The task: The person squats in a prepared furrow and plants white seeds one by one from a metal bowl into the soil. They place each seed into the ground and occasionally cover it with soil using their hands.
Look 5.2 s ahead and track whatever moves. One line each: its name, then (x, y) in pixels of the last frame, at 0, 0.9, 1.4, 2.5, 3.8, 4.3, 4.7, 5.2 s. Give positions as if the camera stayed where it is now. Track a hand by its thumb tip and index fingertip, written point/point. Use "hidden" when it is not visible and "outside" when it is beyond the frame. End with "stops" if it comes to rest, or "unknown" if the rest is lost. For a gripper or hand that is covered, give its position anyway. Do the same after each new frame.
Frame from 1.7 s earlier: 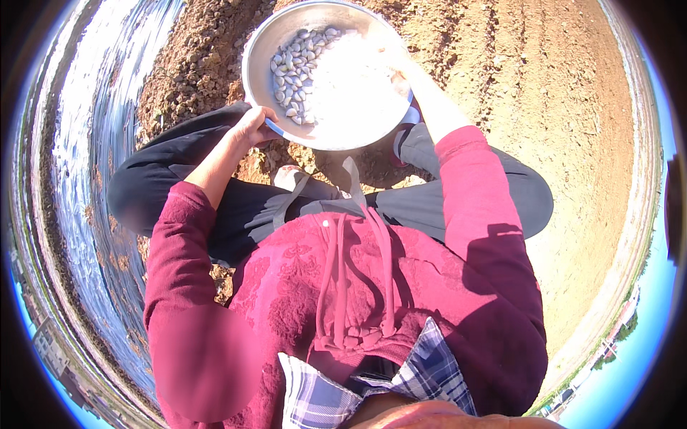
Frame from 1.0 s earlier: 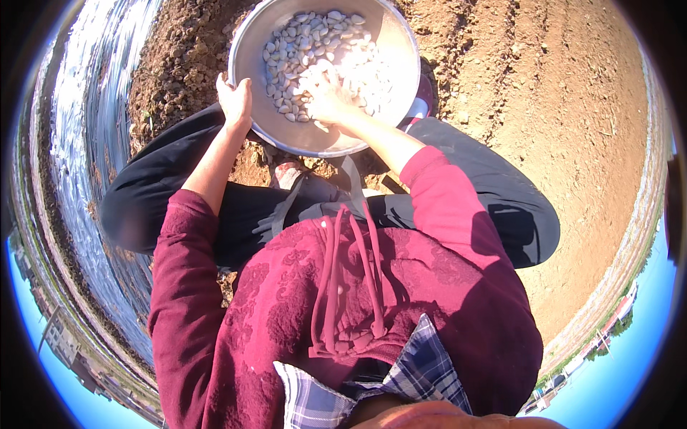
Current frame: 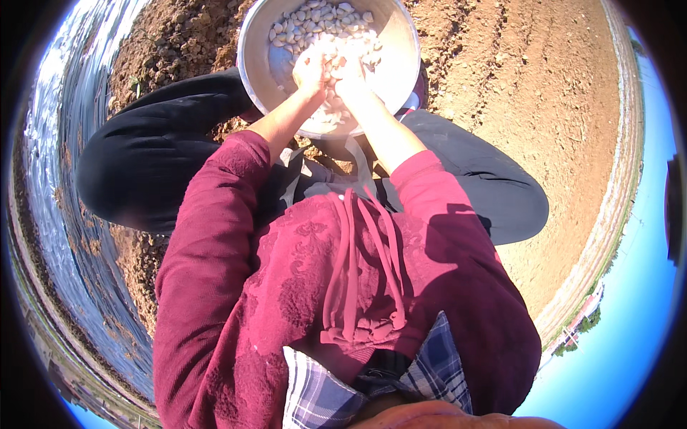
metal bowl of white garlic cloves: (328, 58) (328, 58) (328, 58) (323, 52) outside (339, 20) outside (328, 8)
left hand: (323, 45)/(324, 48) outside outside (235, 34)/(224, 46) outside (210, 11)/(216, 14) outside outside
right hand: (337, 41)/(329, 43) outside outside (401, 38)/(411, 41) outside (429, 17)/(428, 21) (439, 5)/(441, 8) (426, 24)/(424, 29)

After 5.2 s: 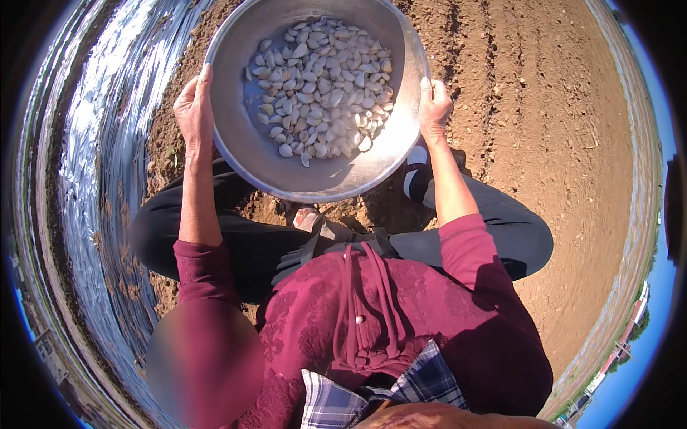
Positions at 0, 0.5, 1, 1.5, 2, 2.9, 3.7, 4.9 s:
metal bowl of white garlic cloves: (317, 94) (341, 113) (335, 43) (326, 117) (329, 86) (325, 117) (306, 127) (312, 144)
left hand: (204, 71)/(213, 73) (261, 76)/(265, 84) (177, 53)/(195, 42) (239, 78)/(241, 87) (223, 54)/(229, 55) (240, 81)/(241, 90) (227, 87)/(227, 95) (244, 116)/(228, 126)
right hand: (424, 80)/(425, 84) (424, 105)/(425, 109) (482, 50)/(479, 56) (411, 101)/(413, 106) (430, 77)/(427, 82) (412, 100)/(414, 104) (388, 115)/(388, 120) (393, 110)/(398, 124)

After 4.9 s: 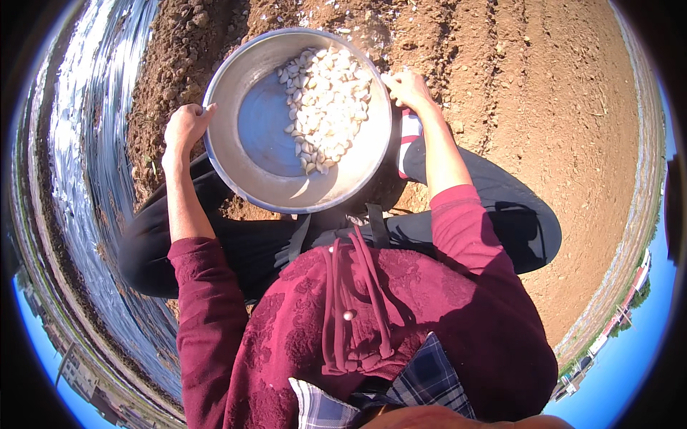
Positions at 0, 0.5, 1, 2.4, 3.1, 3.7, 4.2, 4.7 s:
left hand: (216, 107)/(202, 120) (217, 105)/(210, 91) (215, 109)/(210, 97) (225, 95)/(222, 83) stops
right hand: (383, 77)/(391, 91) (350, 36)/(350, 30) (347, 30)/(351, 27) (299, 99)/(291, 83) (299, 131)/(295, 117) (345, 135)/(346, 127) (357, 107)/(353, 101) (381, 58)/(377, 52)

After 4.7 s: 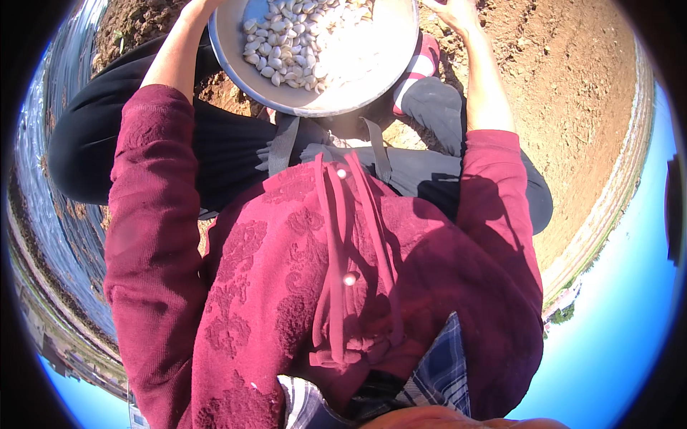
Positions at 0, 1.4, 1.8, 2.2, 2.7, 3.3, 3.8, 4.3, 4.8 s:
right hand: outside (308, 86)/(284, 70) (355, 22)/(349, 9) (326, 81)/(324, 74) outside (323, 16)/outside (318, 36)/(308, 32) (334, 2)/outside (337, 0)/outside

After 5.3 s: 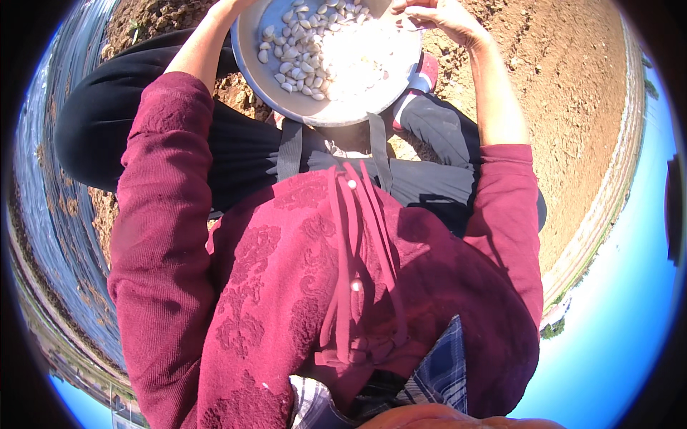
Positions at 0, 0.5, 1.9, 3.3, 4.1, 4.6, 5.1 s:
metal bowl of white garlic cloves: (327, 43) (326, 43) (330, 44) (302, 24) (291, 24) (287, 33) (282, 9)
right hand: (408, 11)/(399, 6) (406, 22)/(394, 14) outside (522, 72)/(517, 70) (451, 132)/(450, 125) (475, 130)/(473, 128) (421, 225)/(418, 227)

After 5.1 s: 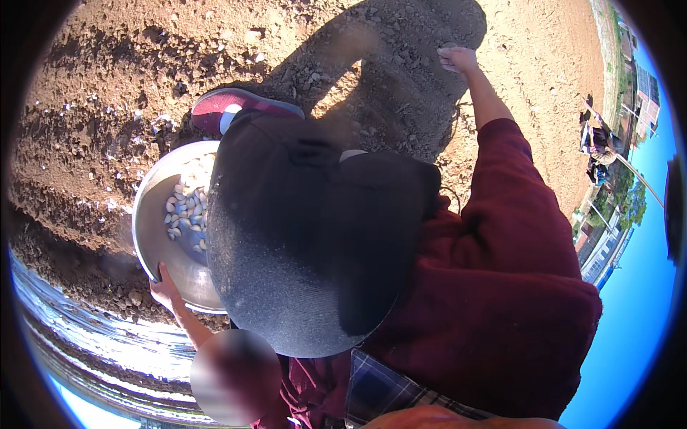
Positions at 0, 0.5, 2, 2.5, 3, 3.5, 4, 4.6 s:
metal bowl of white garlic cloves: (199, 227) hidden (211, 226) (120, 207) (51, 175) (56, 160) stops
left hand: (160, 261)/(156, 267) (169, 278)/(160, 284) (179, 279)/(174, 272) (117, 297)/(122, 293) (73, 231)/(74, 231) (77, 193)/(78, 193) (69, 190)/(80, 185) (129, 168)/(120, 164)
right hand: (438, 50)/(440, 52) (459, 107)/(458, 111) (200, 29)/(200, 30) (195, 10)/(198, 11) (157, 20)/(159, 16) (145, 22)/(147, 18) (152, 17)/(154, 15) (152, 5)/(153, 5)

